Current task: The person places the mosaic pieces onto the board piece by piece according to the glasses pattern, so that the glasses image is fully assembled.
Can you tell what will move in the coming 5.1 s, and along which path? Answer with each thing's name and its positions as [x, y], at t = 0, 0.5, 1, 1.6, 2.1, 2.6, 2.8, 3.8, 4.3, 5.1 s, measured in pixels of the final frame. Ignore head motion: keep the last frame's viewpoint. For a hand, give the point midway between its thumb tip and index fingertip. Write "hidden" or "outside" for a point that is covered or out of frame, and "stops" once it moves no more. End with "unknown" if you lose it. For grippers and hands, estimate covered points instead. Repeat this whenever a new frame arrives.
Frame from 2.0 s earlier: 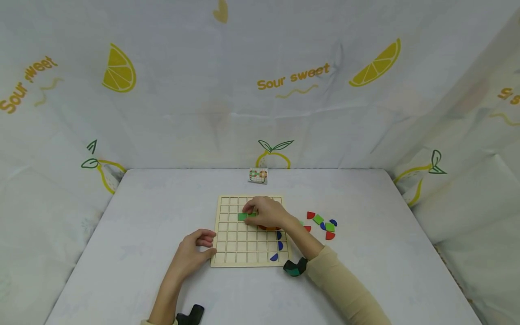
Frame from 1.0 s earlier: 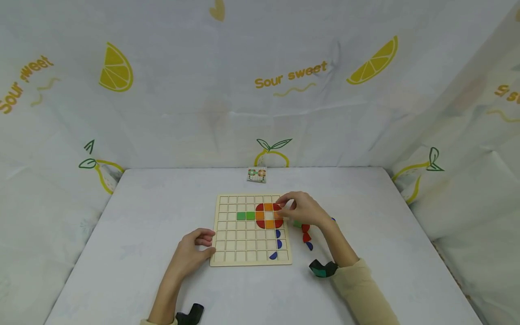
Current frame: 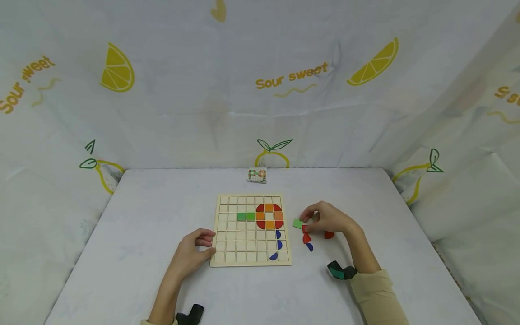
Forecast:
red quarter-circle piece: [306, 228] [308, 226] [308, 226] [308, 225] [304, 219] [285, 212] [276, 210] [244, 206] stops
right hand: [309, 227] [312, 227] [313, 227] [314, 227] [310, 222] [289, 215] [280, 212] [249, 205] [246, 206] [250, 207]

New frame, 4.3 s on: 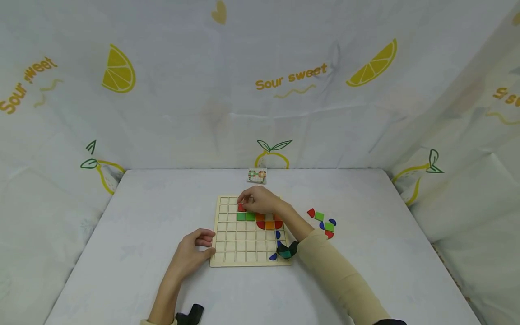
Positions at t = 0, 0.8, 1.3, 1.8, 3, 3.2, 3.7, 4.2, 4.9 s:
green square piece: [297, 224] [297, 224] [297, 224] [297, 224] [296, 221] [291, 219] [271, 211] [250, 208] [233, 208]
right hand: [246, 206] [250, 208] [271, 208] [294, 218] [302, 223] [297, 221] [277, 213] [255, 210] [238, 209]

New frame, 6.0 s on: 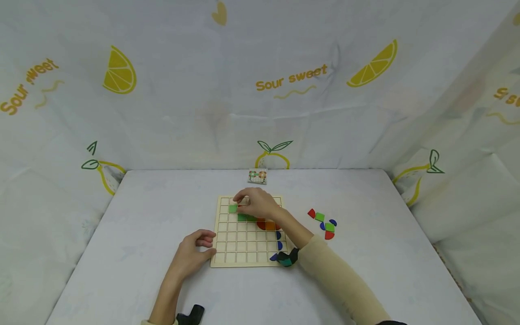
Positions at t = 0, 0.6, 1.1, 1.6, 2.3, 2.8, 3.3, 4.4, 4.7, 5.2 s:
red quarter-circle piece: [312, 213] [312, 213] [312, 213] [312, 213] [312, 213] [308, 207] [291, 204] [239, 202] [230, 205] [224, 209]
right hand: [241, 207] [267, 209] [298, 212] [315, 214] [319, 216] [314, 210] [296, 206] [243, 203] [235, 206] [228, 207]

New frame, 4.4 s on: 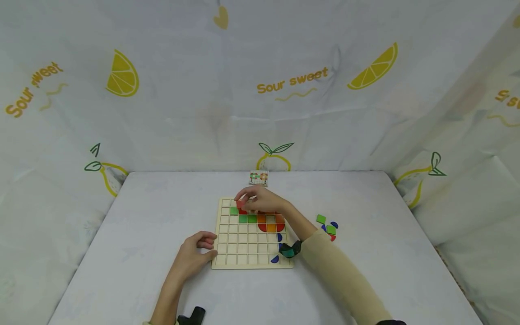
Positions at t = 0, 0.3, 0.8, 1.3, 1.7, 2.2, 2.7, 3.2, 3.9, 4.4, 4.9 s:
red quarter-circle piece: [241, 204] [231, 207] [225, 211] stops
right hand: [244, 205] [236, 207] [229, 209] [229, 211] [231, 211] [240, 209] [263, 209] [287, 213] [326, 219] stops

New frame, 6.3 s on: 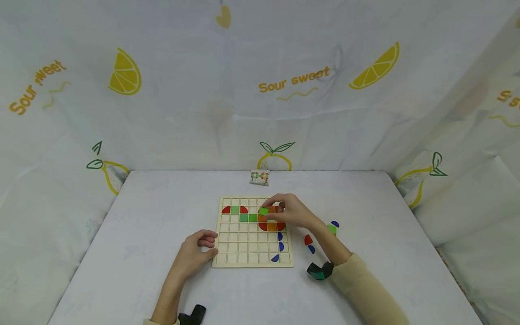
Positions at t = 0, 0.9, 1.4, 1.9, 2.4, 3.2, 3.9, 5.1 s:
green square piece: [263, 211] [229, 217] stops
right hand: [269, 214] [233, 219] [230, 220] [231, 212] [233, 211] [252, 214] [290, 229] [315, 242]

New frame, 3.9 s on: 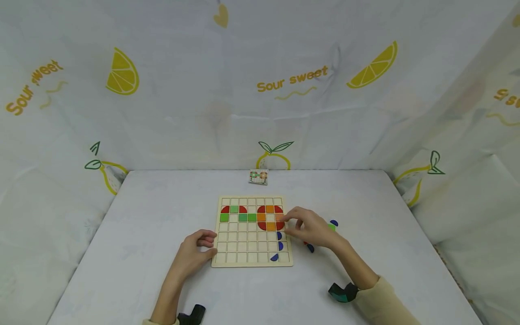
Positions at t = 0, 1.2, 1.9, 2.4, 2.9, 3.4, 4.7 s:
red quarter-circle piece: hidden [307, 239] [301, 232] [279, 217] [252, 219] [232, 217] [223, 227]
right hand: [289, 228] [314, 241] [308, 236] [285, 228] [258, 220] [238, 219] [228, 226]

